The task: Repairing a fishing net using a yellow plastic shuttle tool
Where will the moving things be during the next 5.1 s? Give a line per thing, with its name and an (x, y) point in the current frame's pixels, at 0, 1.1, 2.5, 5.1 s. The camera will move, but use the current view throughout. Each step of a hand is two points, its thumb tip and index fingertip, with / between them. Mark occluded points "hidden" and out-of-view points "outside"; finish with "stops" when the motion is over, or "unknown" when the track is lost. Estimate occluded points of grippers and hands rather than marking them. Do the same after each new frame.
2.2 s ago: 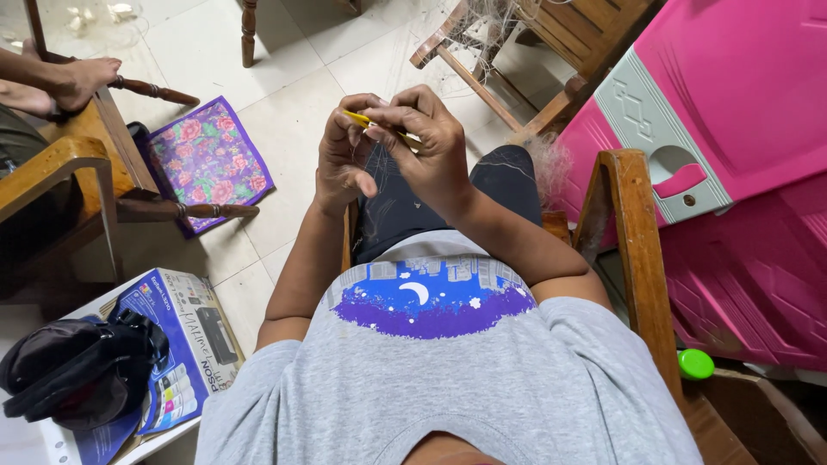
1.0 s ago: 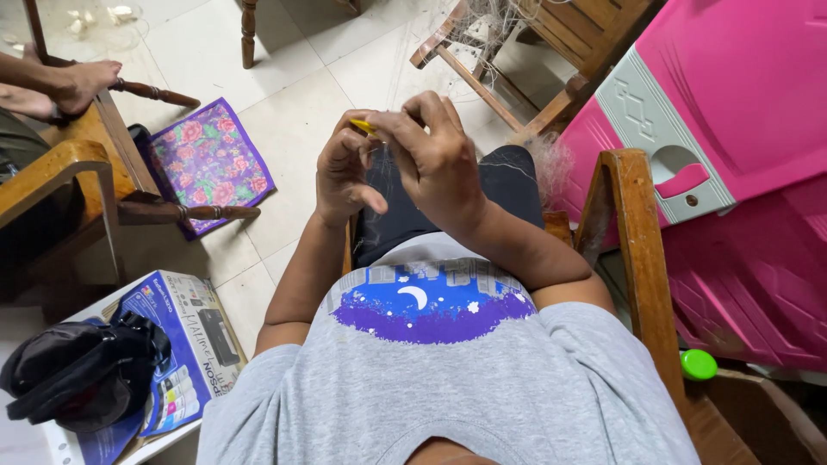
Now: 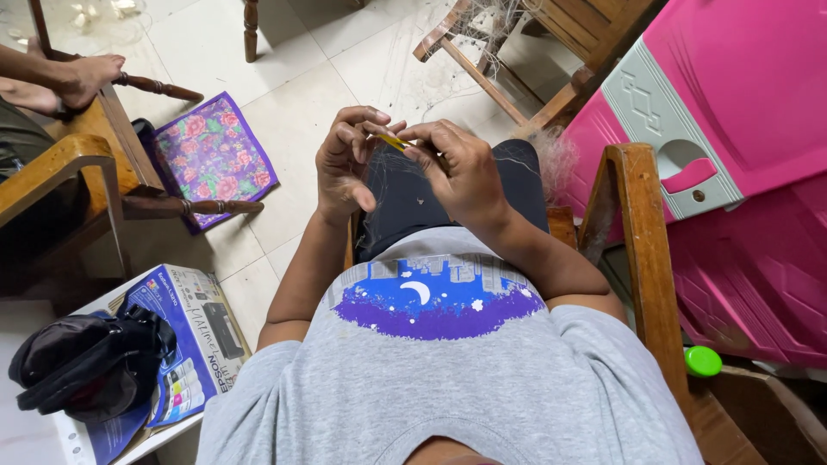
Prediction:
yellow plastic netting shuttle: (403, 146) (430, 213) (379, 169) (424, 16)
thin clear nylon line: (385, 165) (392, 175) (387, 102) (382, 85)
left hand: (369, 211)/(358, 161) (398, 197)/(382, 153) (336, 189)/(346, 107) (307, 175)/(358, 118)
right hand: (404, 146)/(398, 136) (424, 255)/(414, 251) (383, 164)/(326, 144) (382, 11)/(407, 38)

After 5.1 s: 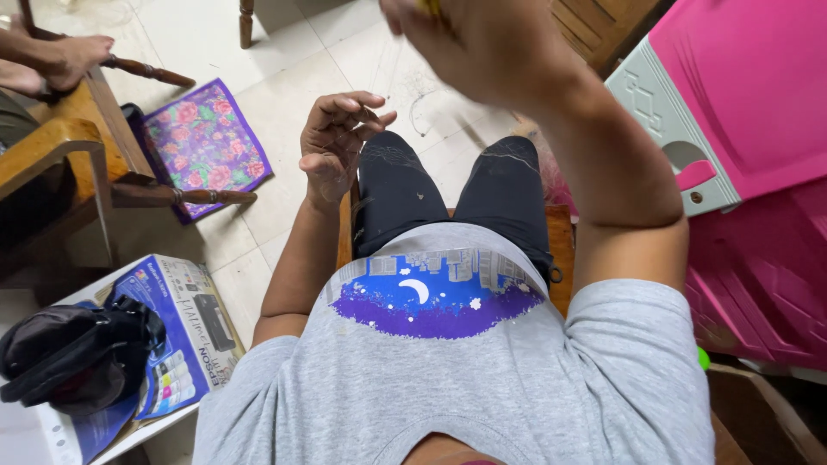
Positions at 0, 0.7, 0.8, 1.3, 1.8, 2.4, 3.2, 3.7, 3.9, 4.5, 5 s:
yellow plastic netting shuttle: (433, 8) (500, 199) (498, 205) (531, 150) (407, 203) (446, 226) (547, 163) (805, 171) (796, 129) (523, 201) (776, 190)
thin clear nylon line: (385, 78) (404, 151) (403, 154) (413, 115) hidden hidden (393, 150) (384, 175) (385, 168) (362, 175) (345, 180)
left hand: (305, 168)/(357, 110) (368, 186)/(415, 137) (376, 189)/(423, 129) (339, 165)/(398, 118) (434, 194)/(444, 129) (433, 183)/(442, 127) (381, 172)/(406, 119) (397, 181)/(400, 109) (412, 190)/(401, 102) (293, 159)/(285, 108) (350, 141)/(364, 142)
right hand: (389, 1)/(413, 30) (457, 191)/(431, 199) (453, 199)/(429, 208) (602, 66)/(571, 26) (417, 168)/(410, 155) (427, 208)/(427, 207) (547, 164)/(550, 148) (792, 189)/outside (774, 136)/(817, 82) (583, 202)/(562, 184) (791, 201)/(776, 173)

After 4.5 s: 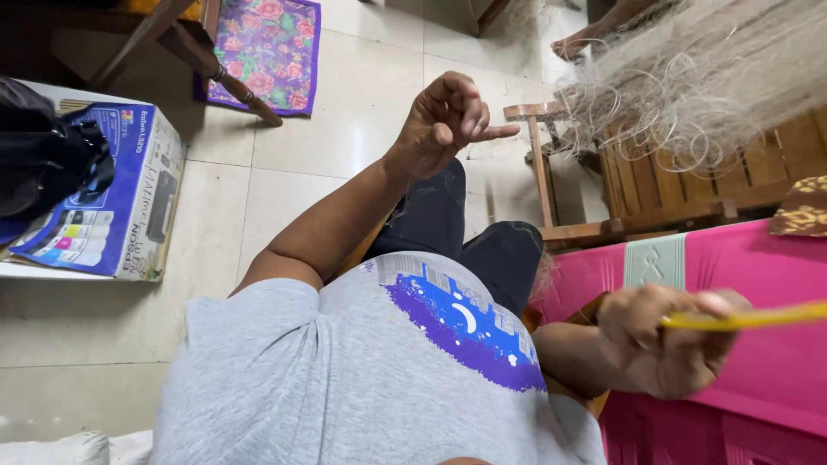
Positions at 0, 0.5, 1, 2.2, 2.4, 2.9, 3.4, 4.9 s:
yellow plastic netting shuttle: (756, 318) outside (692, 224) (780, 140) outside (755, 182) (728, 118) (797, 155)
thin clear nylon line: (497, 191) (476, 184) (487, 176) (479, 192) (481, 198) (475, 222) (563, 165) (495, 190)
left hand: (448, 137)/(473, 96) (483, 154)/(501, 165) (507, 123)/(506, 140) (490, 86)/(490, 98) (486, 97)/(515, 99) (520, 121)/(559, 199) (519, 109)/(542, 82) (529, 119)/(544, 106)
right hand: (692, 333)/(707, 313) (813, 422)/(820, 396) (606, 264)/(621, 238) (580, 159)/(586, 148) (609, 146)/(613, 143) (615, 182)/(589, 169) (605, 151)/(619, 154) (586, 97)/(584, 112)

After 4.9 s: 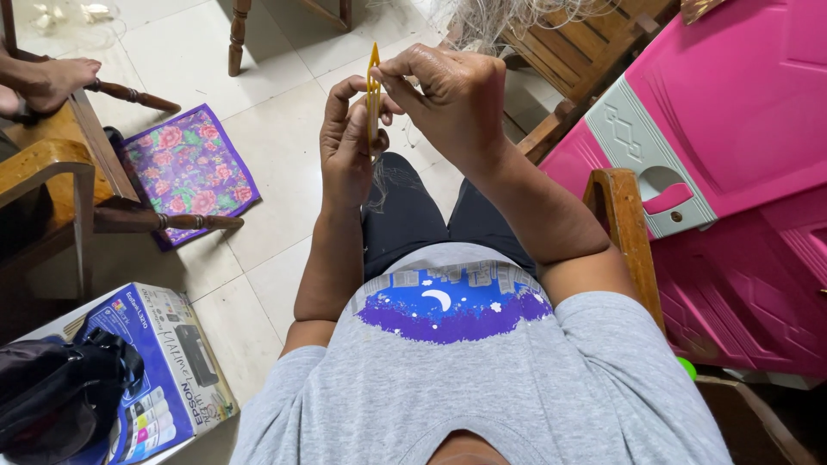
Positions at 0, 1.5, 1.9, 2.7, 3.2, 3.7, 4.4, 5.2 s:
yellow plastic netting shuttle: (373, 98) (403, 203) (540, 201) (465, 184) (471, 188) (536, 124) (403, 51) outside
left hand: (363, 109)/(368, 88) (357, 188)/(359, 167) (288, 125)/(264, 110) (298, 103)/(298, 108) (259, 124)/(264, 120) (273, 127)/(283, 121) (334, 99)/(335, 98) (382, 121)/(342, 112)
right hand: (378, 65)/(386, 78) (394, 210)/(368, 197) (561, 209)/(528, 215) (446, 188)/(434, 180) (445, 187)/(437, 181) (502, 136)/(502, 124) outside/(414, 17) outside

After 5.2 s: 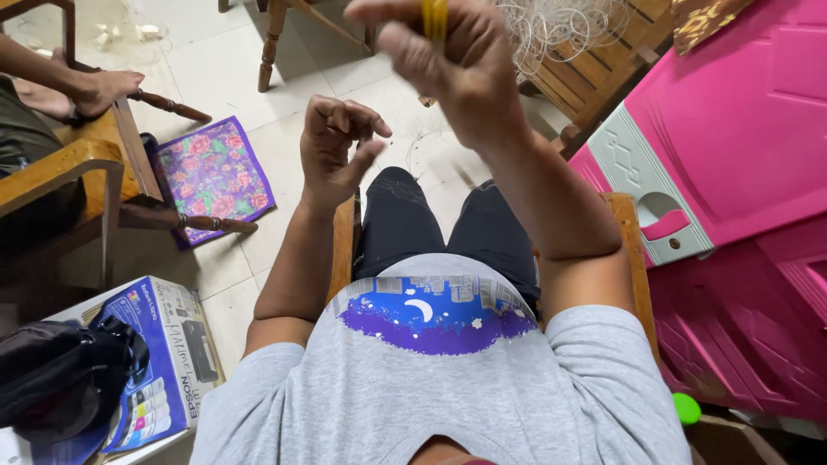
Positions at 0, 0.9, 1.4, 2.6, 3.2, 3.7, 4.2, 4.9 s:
yellow plastic netting shuttle: (433, 32) (429, 135) (435, 138) hidden hidden hidden (384, 176) (384, 176)
left hand: (381, 141)/(344, 131) (366, 110)/(367, 116) (363, 109)/(364, 115) (390, 130)/(387, 135) (445, 156)/(443, 160) (402, 108)/(396, 99) (301, 153)/(289, 146) (380, 187)/(380, 182)
right hand: (387, 31)/(358, 16) (421, 124)/(422, 101) (422, 129)/(426, 111) (380, 203)/(373, 201) (384, 177)/(385, 170) (419, 140)/(418, 158) (387, 65)/(392, 81) (373, 92)/(373, 100)

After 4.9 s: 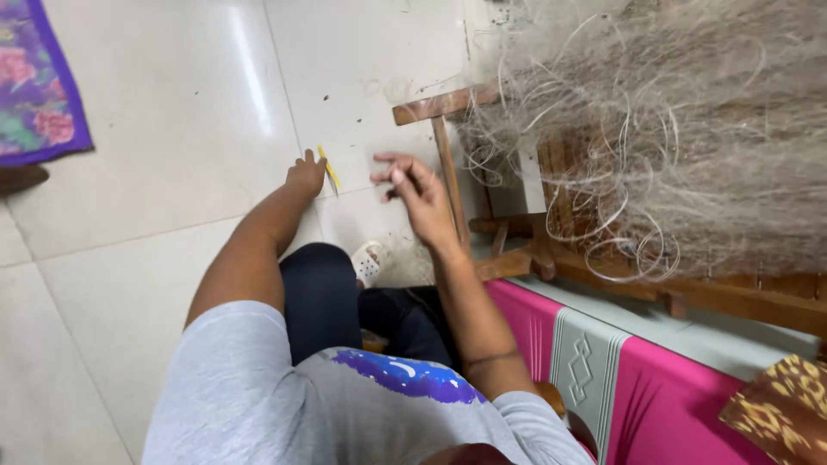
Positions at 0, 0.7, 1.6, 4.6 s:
yellow plastic netting shuttle: (328, 169) (328, 169) hidden (352, 237)
left hand: (322, 173)/(322, 158) (327, 189)/(349, 178) (330, 48)/(344, 69) outside
right hand: (395, 168)/(388, 175) (406, 223)/(399, 222) (465, 287)/(460, 274) outside

